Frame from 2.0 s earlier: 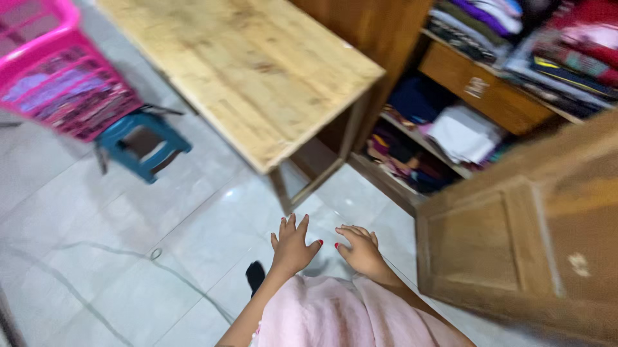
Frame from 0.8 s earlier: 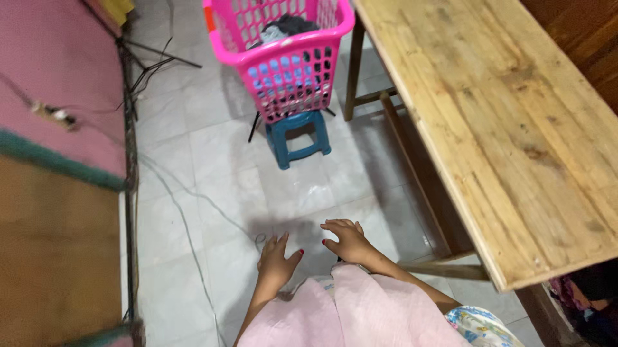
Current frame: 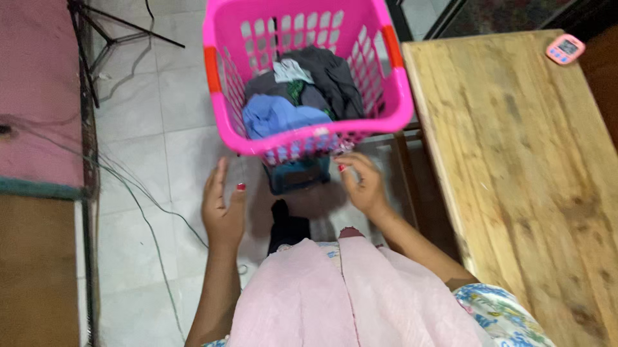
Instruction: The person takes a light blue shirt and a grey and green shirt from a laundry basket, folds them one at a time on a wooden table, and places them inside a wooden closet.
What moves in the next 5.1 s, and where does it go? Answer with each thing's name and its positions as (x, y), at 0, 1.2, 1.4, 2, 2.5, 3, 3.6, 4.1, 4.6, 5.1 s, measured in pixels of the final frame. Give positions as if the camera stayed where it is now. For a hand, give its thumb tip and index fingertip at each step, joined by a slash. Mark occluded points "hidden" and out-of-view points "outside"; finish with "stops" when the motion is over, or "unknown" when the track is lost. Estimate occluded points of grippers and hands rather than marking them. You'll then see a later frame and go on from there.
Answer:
light blue T-shirt: (280, 120) (282, 126) (314, 124) (442, 197) (480, 277) (467, 281) (467, 274) (464, 301) outside outside
left hand: (237, 186)/(219, 159) (248, 105)/(244, 68) (276, 99)/(280, 77) (523, 117)/(543, 102) (587, 263)/(612, 231) (520, 260)/(516, 253) (521, 246)/(524, 245) (588, 341)/outside outside outside
right hand: (340, 169)/(335, 161) (293, 100)/(294, 95) (346, 95)/(346, 78) (525, 288)/(566, 283) outside (509, 340)/outside outside outside outside outside

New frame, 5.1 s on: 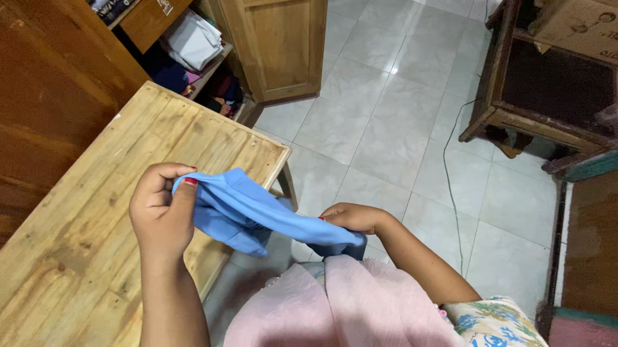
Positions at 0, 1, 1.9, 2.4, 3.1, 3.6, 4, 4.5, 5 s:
light blue T-shirt: (261, 214) (349, 226) (424, 239) (426, 260) outside (316, 223) (122, 185) (96, 255) (115, 242)
left hand: (190, 180)/(190, 173) (291, 199)/(293, 193) (350, 204)/(351, 199) (354, 280)/(346, 275) outside (230, 319)/(227, 311) outside outside outside
right hand: (323, 224)/(317, 231) (409, 236)/(405, 237) (479, 229)/(475, 230) (490, 210)/(488, 207) (432, 236)/(429, 236) (416, 78)/(414, 81) (108, 88)/(111, 72) (190, 166)/(185, 139) (158, 154)/(161, 118)

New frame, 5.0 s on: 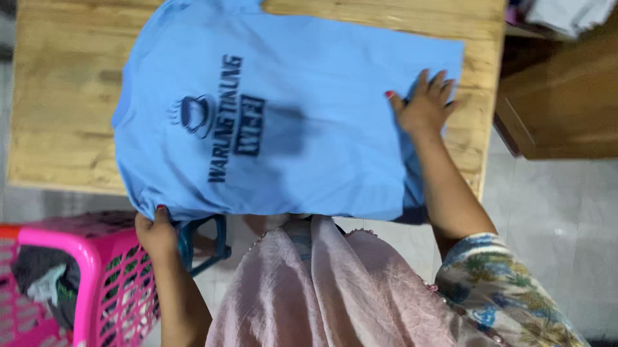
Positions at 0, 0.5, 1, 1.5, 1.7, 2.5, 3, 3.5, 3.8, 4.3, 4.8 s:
light blue T-shirt: (285, 116) (301, 107) (297, 132) (281, 155) (260, 172) (270, 153) (264, 133) (257, 99) (266, 102) (262, 100) (263, 97)
left hand: (162, 208)/(162, 203) (208, 223)/(209, 217) (182, 252)/(181, 239) (206, 296)/(213, 291) (199, 294)/(208, 290) (136, 186)/(148, 187) (128, 173)/(117, 169) (115, 174)/(116, 182) (109, 168)/(111, 168) (229, 120)/(226, 102) (234, 117)/(237, 106)
right hand: (389, 96)/(430, 72) (378, 88)/(414, 59) (453, 180)/(458, 180) (311, 264)/(314, 251) outside/(205, 319) (243, 298)/(231, 287) (236, 204)/(226, 196) (196, 2)/outside (297, 157)/(321, 131) (378, 201)/(396, 189) (445, 153)/(450, 147)

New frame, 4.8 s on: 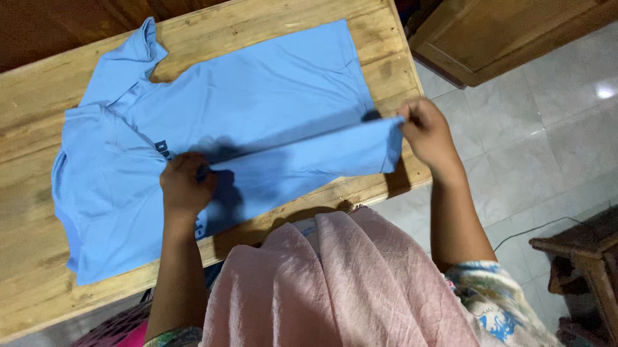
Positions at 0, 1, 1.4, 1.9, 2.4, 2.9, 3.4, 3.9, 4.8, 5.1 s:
light blue T-shirt: (227, 145) (257, 155) (236, 164) (246, 152) (258, 144) (220, 150) (238, 162) (245, 158) (234, 146) (229, 152)
left hand: (209, 172)/(207, 161) (178, 242)/(142, 235) (149, 264)/(137, 254) (117, 187)/(108, 179) (124, 124)/(123, 125) (96, 200)/(100, 195) (151, 251)/(150, 243) (133, 243)/(125, 237) (97, 197)/(101, 212) (103, 198)/(102, 212)
right hand: (401, 123)/(403, 117) (348, 142)/(360, 125) (184, 203)/(170, 187) (210, 135)/(210, 119) (205, 128)/(211, 109) (206, 169)/(202, 161) (224, 218)/(213, 216) (228, 243)/(216, 219) (205, 145)/(203, 136) (176, 98)/(159, 90)

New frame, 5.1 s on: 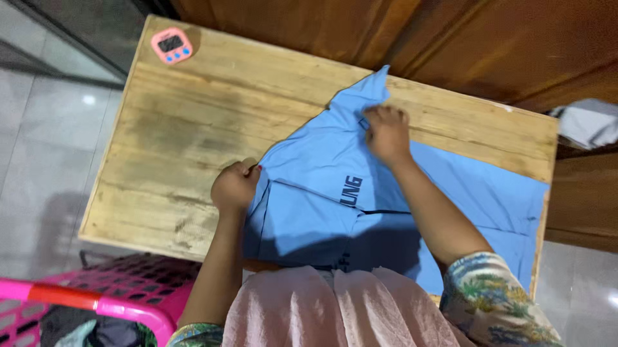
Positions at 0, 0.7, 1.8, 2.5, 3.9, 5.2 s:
light blue T-shirt: (386, 202) (386, 200) (380, 210) (372, 228) (392, 245) (393, 231)
left hand: (258, 167)/(246, 176) (258, 171)/(246, 181) (255, 164)/(247, 166) (262, 171)/(255, 165) (360, 232)/(359, 224) (291, 296)/(286, 286)
right hand: (369, 132)/(362, 118) (381, 105)/(371, 90) (364, 156)/(354, 150) (368, 240)/(368, 234) (506, 264)/(519, 250) (348, 312)/(340, 283)

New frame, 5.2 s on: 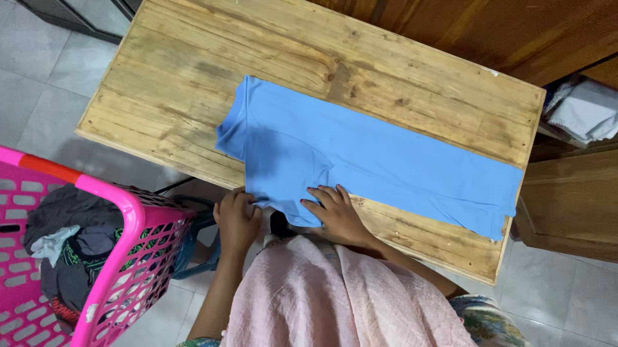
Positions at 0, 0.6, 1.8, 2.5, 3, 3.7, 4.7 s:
light blue T-shirt: (362, 159) (362, 156) (361, 143) (368, 150) (384, 163) (347, 139) (353, 150)
left hand: (256, 209)/(252, 199) (257, 138)/(253, 129) (328, 144)/(316, 116) (332, 150)/(321, 121) (375, 146)/(378, 138) (364, 150)/(362, 118) (339, 148)/(338, 124)
right hand: (308, 231)/(304, 203) (327, 154)/(327, 151) (419, 168)/(451, 166) (492, 196)/(499, 195) (495, 188)/(509, 172) (417, 186)/(441, 182) (434, 187)/(450, 182)

